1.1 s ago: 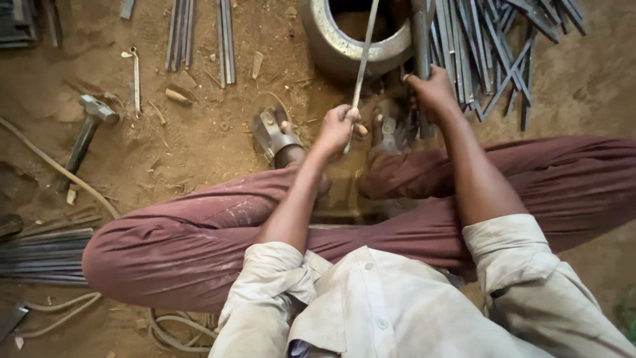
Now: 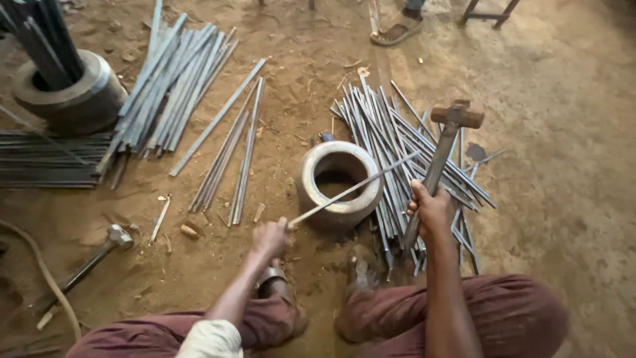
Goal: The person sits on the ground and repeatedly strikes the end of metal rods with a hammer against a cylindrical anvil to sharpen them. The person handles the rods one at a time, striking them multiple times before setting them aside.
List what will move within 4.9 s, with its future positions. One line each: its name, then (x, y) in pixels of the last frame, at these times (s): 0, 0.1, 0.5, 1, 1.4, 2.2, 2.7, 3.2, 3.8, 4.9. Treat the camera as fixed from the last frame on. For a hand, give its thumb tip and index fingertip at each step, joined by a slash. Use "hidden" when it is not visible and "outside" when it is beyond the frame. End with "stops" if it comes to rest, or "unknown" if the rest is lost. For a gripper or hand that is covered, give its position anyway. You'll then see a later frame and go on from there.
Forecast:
hammer with rusty head: (438, 161) (437, 162) (419, 168) (437, 162) (445, 148) (403, 155) (398, 167) (409, 181) (432, 149) (388, 170)
long thin metal rod: (328, 203) (313, 203) (286, 200) (278, 199) (277, 208) (280, 196) (282, 200) (287, 201) (274, 199) (269, 201)
left hand: (288, 227)/(283, 227) (278, 226)/(278, 228) (267, 215)/(262, 218) (250, 223)/(246, 225) (244, 231)/(238, 233) (239, 226)/(233, 229) (249, 226)/(246, 230) (253, 224)/(249, 229) (237, 222)/(228, 238) (241, 220)/(230, 225)
right hand: (414, 183)/(417, 187) (412, 182)/(416, 187) (394, 186)/(397, 190) (409, 183)/(413, 191) (423, 159)/(418, 167) (380, 173)/(388, 176) (391, 185)/(395, 199) (403, 190)/(402, 203) (445, 141)/(435, 142) (388, 185)/(385, 198)

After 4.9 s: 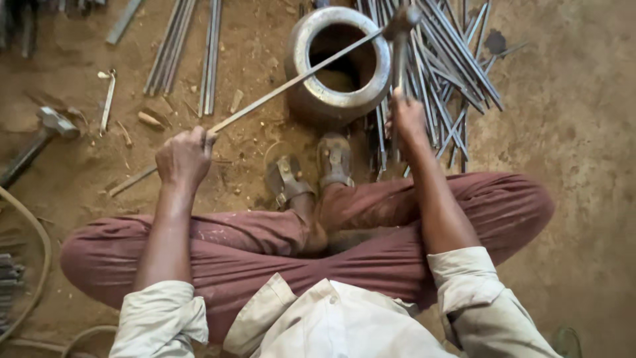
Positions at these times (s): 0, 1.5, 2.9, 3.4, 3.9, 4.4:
hammer with rusty head: (399, 68) (405, 95) (410, 99) stops
long thin metal rod: (248, 109) (332, 70) (378, 101) stops
left hand: (216, 134)/(201, 141) (293, 119)/(287, 128) (372, 141)/(379, 148) (371, 127)/(382, 136) (367, 132)/(380, 139) (371, 122)/(379, 132)
right hand: (398, 88)/(391, 105) (407, 108)/(391, 121) (413, 108)/(397, 120) stops

